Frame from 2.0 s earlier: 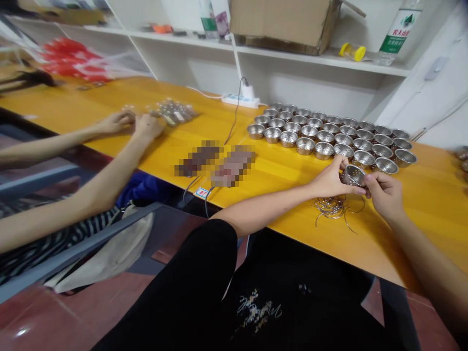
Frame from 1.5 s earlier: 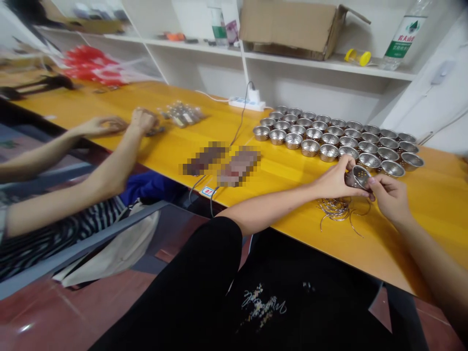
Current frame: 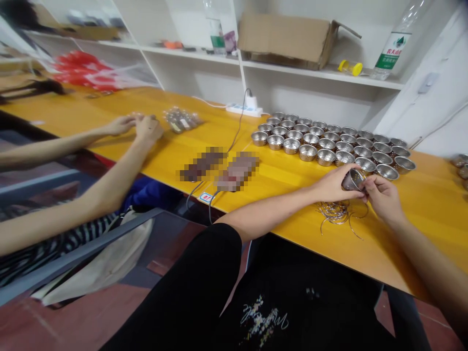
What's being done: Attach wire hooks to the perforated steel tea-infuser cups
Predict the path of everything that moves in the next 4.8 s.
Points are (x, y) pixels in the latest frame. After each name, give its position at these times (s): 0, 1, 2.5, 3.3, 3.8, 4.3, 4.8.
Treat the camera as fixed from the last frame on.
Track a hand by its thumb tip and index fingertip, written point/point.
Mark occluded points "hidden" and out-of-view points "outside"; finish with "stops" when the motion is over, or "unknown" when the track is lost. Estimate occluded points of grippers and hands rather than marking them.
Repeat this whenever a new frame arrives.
right hand: (364, 180)/(363, 188) (363, 188)/(363, 186) (357, 188)/(361, 189) stops

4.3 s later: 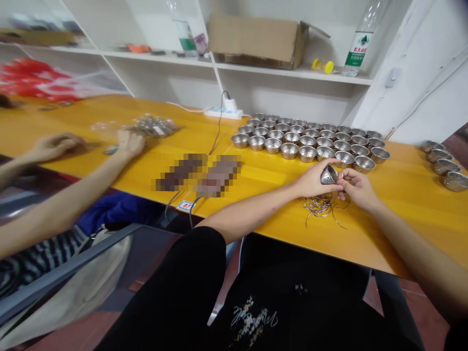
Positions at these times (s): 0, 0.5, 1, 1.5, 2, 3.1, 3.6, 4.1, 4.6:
perforated steel tea-infuser cup: (329, 175) (328, 176) (331, 176) (329, 175) (329, 175) (334, 177) (337, 183) stops
left hand: (340, 189)/(342, 162) (340, 190)/(341, 165) (339, 191)/(341, 160) (337, 188)/(339, 163) (336, 188)/(340, 163) (330, 186)/(349, 154) (329, 191)/(353, 159) (331, 193)/(353, 160) (330, 192)/(352, 169)
right hand: (333, 182)/(339, 182) (335, 181)/(337, 187) (341, 175)/(340, 182) (341, 173)/(342, 181) (340, 175)/(341, 181) (341, 178)/(341, 162) (344, 179)/(343, 181) (343, 179)/(344, 182) (341, 179)/(340, 181)

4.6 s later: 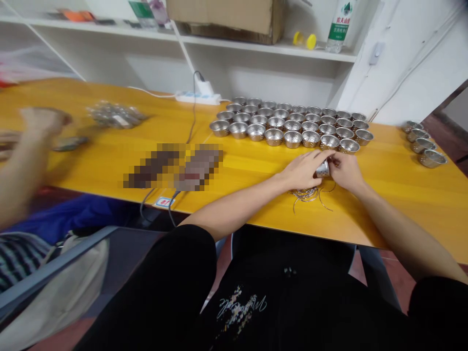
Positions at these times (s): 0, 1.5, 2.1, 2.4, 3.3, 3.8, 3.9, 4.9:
perforated steel tea-infuser cup: (322, 169) (334, 170) (341, 167) (341, 166) (339, 167) (327, 163) (326, 160) (324, 156)
left hand: (317, 177)/(336, 153) (323, 179)/(344, 158) (328, 178)/(347, 159) (327, 178)/(345, 159) (335, 182)/(343, 158) (324, 172)/(332, 152) (323, 168)/(330, 149) (324, 166)/(330, 143)
right hand: (327, 163)/(326, 166) (330, 168)/(330, 161) (332, 153)/(334, 150) (333, 150)/(335, 151) (334, 148)/(340, 162) (323, 164)/(327, 147) (324, 160)/(329, 145) (328, 154)/(317, 142)

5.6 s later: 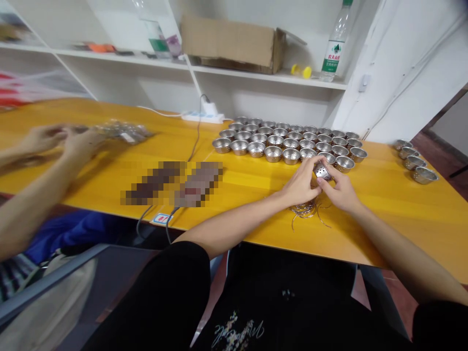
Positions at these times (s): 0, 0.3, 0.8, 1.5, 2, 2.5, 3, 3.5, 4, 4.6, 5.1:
perforated steel tea-infuser cup: (322, 173) (320, 172) (319, 175) (317, 172) (317, 171) (316, 173) (314, 174) (316, 183) (320, 177) (317, 175) (327, 163)
left hand: (318, 185)/(326, 159) (317, 187)/(322, 155) (327, 189)/(328, 166) (324, 185)/(326, 165) (325, 179)/(323, 168) (323, 181)/(320, 174) (321, 178)/(315, 179) (323, 170)/(303, 184) (314, 161)/(308, 179) (326, 179)/(312, 174) (319, 168)/(314, 155)
right hand: (316, 179)/(315, 160) (314, 183)/(312, 160) (321, 183)/(313, 161) (321, 177)/(312, 163) (321, 175)/(312, 169) (313, 189)/(310, 174) (321, 185)/(317, 184) (312, 193)/(314, 191) (309, 191)/(318, 195) (308, 192)/(309, 197) (311, 186)/(306, 169)

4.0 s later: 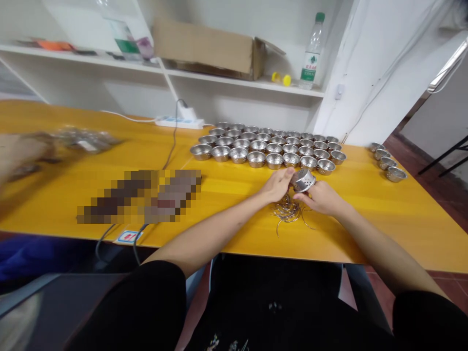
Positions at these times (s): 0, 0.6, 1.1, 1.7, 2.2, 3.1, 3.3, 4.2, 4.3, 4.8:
perforated steel tea-infuser cup: (303, 181) (301, 179) (310, 168) (301, 179) (296, 172) (299, 179) (297, 175) (295, 173) stops
left hand: (296, 166)/(292, 184) (309, 183)/(295, 179) (301, 173)/(297, 159) (308, 183)/(306, 168) (308, 184)/(299, 165) (308, 192)/(306, 168) (306, 188)/(304, 165) (304, 185)/(301, 162) stops
right hand: (294, 195)/(302, 199) (293, 197)/(294, 202) (295, 191)/(289, 174) (303, 178)/(304, 178) (306, 175)/(306, 174) (309, 183)/(305, 189) (306, 184)/(305, 189) (306, 185)/(298, 172) (305, 189)/(296, 169) (303, 190)/(303, 188)

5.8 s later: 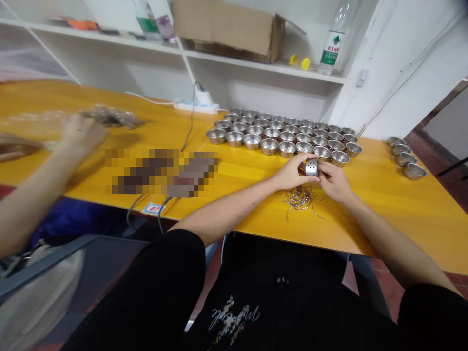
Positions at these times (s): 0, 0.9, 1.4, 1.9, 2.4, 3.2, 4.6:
right hand: (317, 174)/(318, 179) (320, 167)/(318, 165) (316, 169)/(317, 176) (324, 162)/(323, 166) (316, 166)/(324, 181) (315, 170)/(327, 181) (315, 171)/(324, 182)

